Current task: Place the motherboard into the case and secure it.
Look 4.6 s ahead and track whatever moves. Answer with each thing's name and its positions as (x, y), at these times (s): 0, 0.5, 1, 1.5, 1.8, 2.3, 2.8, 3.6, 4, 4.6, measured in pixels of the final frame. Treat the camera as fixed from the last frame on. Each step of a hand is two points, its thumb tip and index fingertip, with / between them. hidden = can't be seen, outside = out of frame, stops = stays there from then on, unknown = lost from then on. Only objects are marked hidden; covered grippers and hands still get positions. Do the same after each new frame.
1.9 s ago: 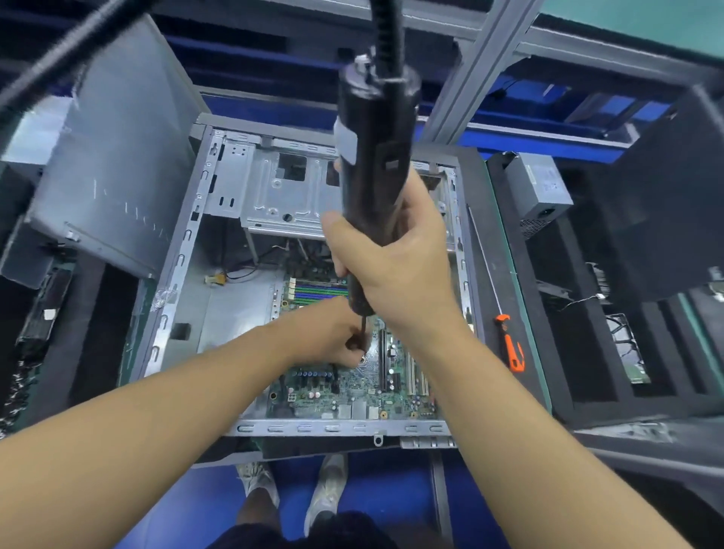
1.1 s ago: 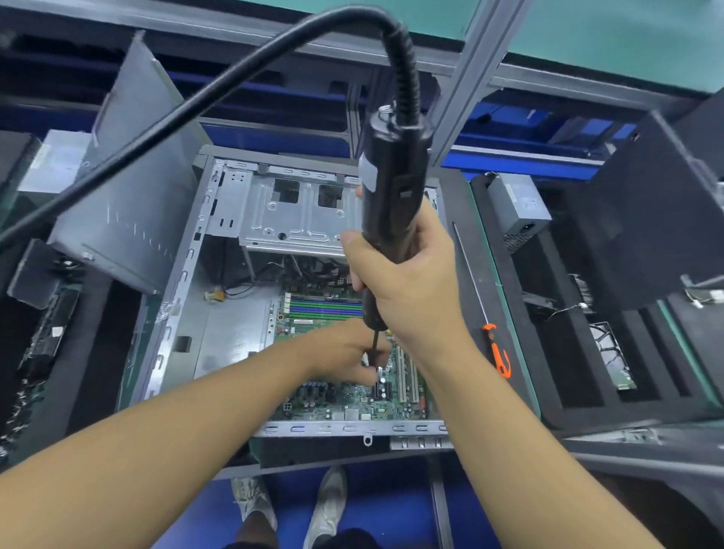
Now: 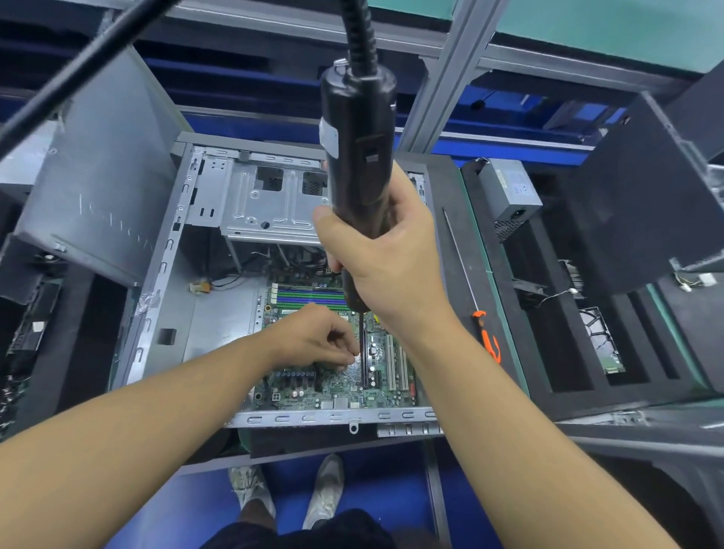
left hand: (355, 361)/(354, 357) (358, 360)/(354, 358) (357, 357)/(354, 356) (356, 350)/(354, 347) (352, 356)/(350, 353) (349, 349)/(353, 347) (349, 359)/(355, 354) (353, 356)/(357, 349) (351, 348)/(341, 348) (355, 344)/(345, 343)
right hand: (319, 217)/(337, 198) (315, 214)/(336, 197) (319, 214)/(337, 196) (319, 209)/(342, 192) (319, 211)/(344, 199) (317, 203)/(340, 188) (316, 198)/(341, 185) (319, 201)/(343, 188) (318, 203)/(342, 189) (320, 209)/(335, 189)

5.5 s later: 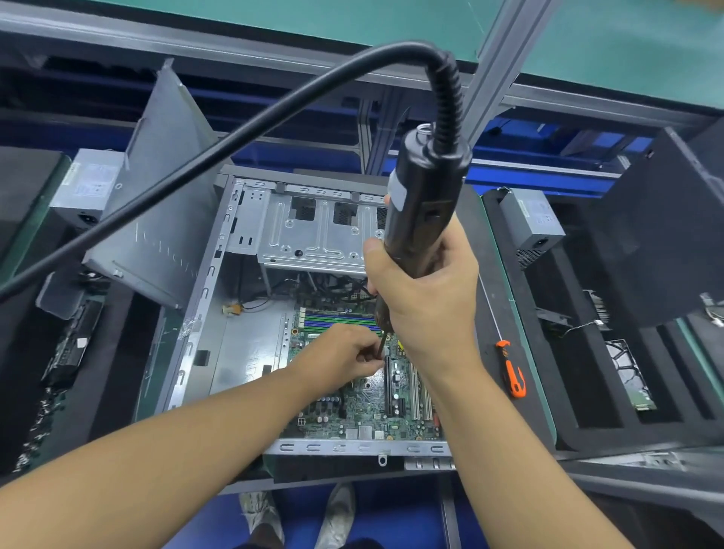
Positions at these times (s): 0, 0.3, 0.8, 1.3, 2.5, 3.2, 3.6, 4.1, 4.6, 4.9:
black corded electric screwdriver: (415, 230) (418, 233) (421, 253) (413, 238) (408, 185) (384, 147) (392, 151) (349, 178) (279, 208) (224, 228)
open metal computer case with motherboard: (325, 314) (325, 314) (325, 314) (325, 314) (377, 289) (368, 273) (374, 279) (360, 280) (336, 292) (336, 292)
left hand: (383, 360)/(372, 364) (392, 367)/(381, 368) (391, 398)/(380, 381) (216, 346)/(185, 283) (263, 226)/(279, 200) (396, 369)/(357, 351) (375, 409)/(378, 370) (281, 412)/(285, 388) (201, 375)/(201, 384) (182, 354)/(190, 350)
right hand: (366, 236)/(384, 213) (369, 246)/(392, 235) (375, 270)/(402, 256) (355, 255)/(374, 234) (353, 198)/(370, 178) (336, 163)/(359, 148) (340, 170)/(362, 147) (293, 193)/(314, 185) (229, 234)/(241, 217) (184, 253)/(178, 222)

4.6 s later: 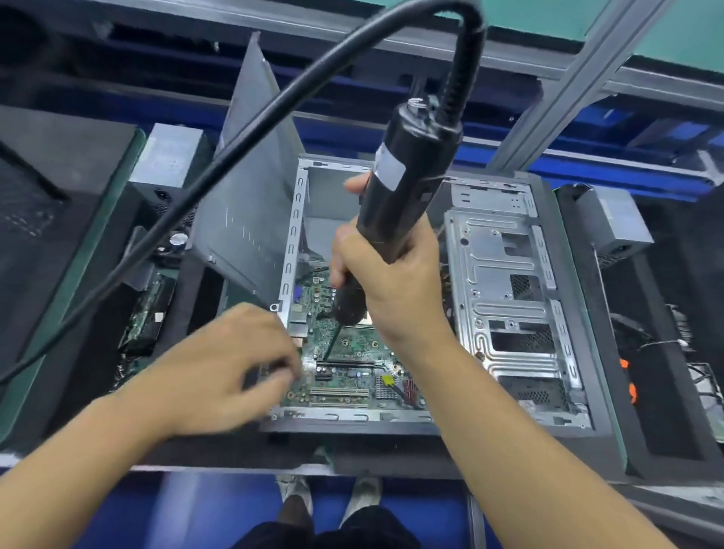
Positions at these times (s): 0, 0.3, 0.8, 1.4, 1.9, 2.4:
black corded electric screwdriver: (394, 207) (331, 225) (329, 235) (333, 240) (324, 248) (324, 253)
left hand: (296, 374)/(292, 381) (266, 345)/(271, 340) (275, 324)/(278, 338) stops
right hand: (340, 232)/(351, 215) (288, 248)/(288, 216) (286, 253)/(288, 227) (294, 256)/(295, 230) (284, 266)/(289, 251) (279, 271)/(288, 264)

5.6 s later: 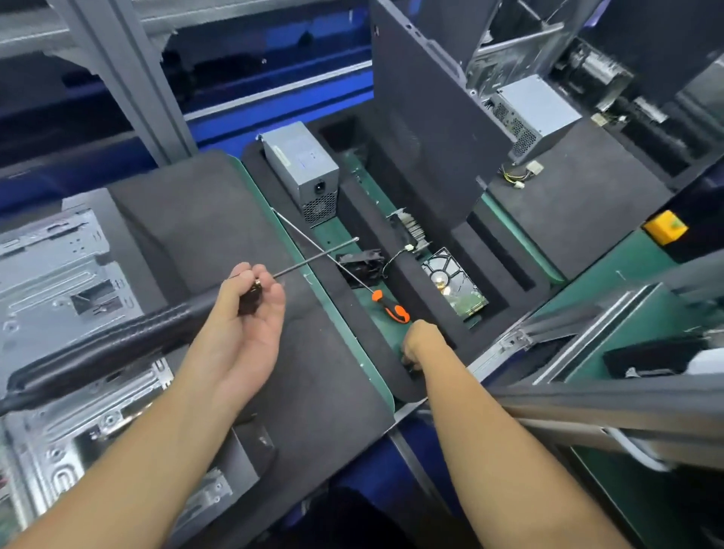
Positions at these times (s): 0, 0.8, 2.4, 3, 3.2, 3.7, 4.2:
black corded electric screwdriver: (130, 340) (157, 323) (152, 328) (141, 332) (143, 330) stops
right hand: (408, 349)/(411, 342) (393, 345)/(392, 344) (394, 332)/(389, 332) (384, 337)/(375, 335) (375, 325)/(383, 331) (379, 321)/(375, 325) (386, 325)/(384, 319)

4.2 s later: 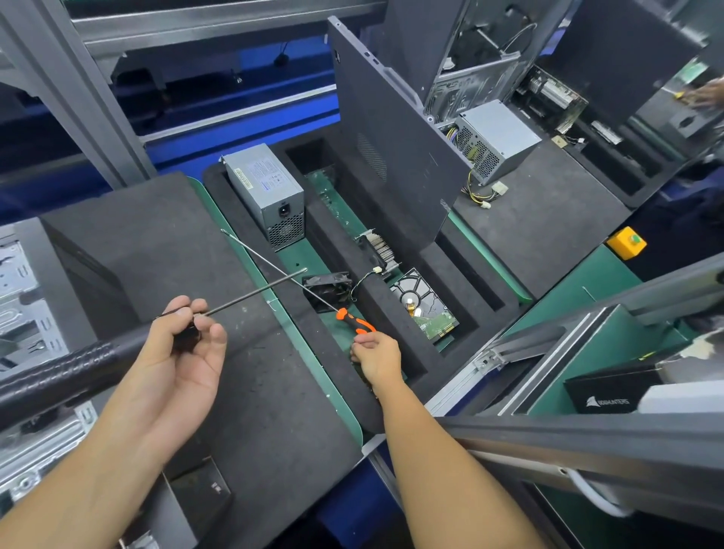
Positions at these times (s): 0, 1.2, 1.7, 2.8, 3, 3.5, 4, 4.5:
black corded electric screwdriver: (70, 377) hidden hidden hidden hidden hidden outside hidden
left hand: (193, 308)/(184, 300) outside unknown
right hand: (356, 350)/(354, 344) outside outside outside outside outside outside unknown

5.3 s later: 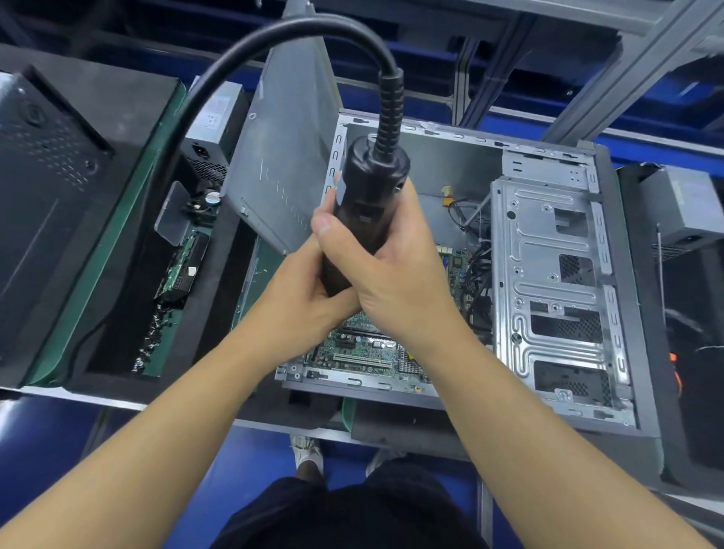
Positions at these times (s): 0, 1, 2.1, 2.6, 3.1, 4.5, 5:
black corded electric screwdriver: (362, 221) (356, 234) (352, 266) (450, 145) (524, 88) (655, 266) (650, 265)
left hand: (373, 280)/(372, 215) (367, 291)/(384, 230) (309, 276)/(325, 246) (406, 295)/(427, 225) (634, 126)/(606, 101) (720, 266)/(690, 252) (721, 264)/(681, 249)
right hand: (314, 218)/(339, 198) (307, 232)/(329, 203) (305, 283)/(328, 230) (377, 134)/(427, 67) (721, 141)/outside (645, 388)/(643, 378) (655, 398)/(634, 385)

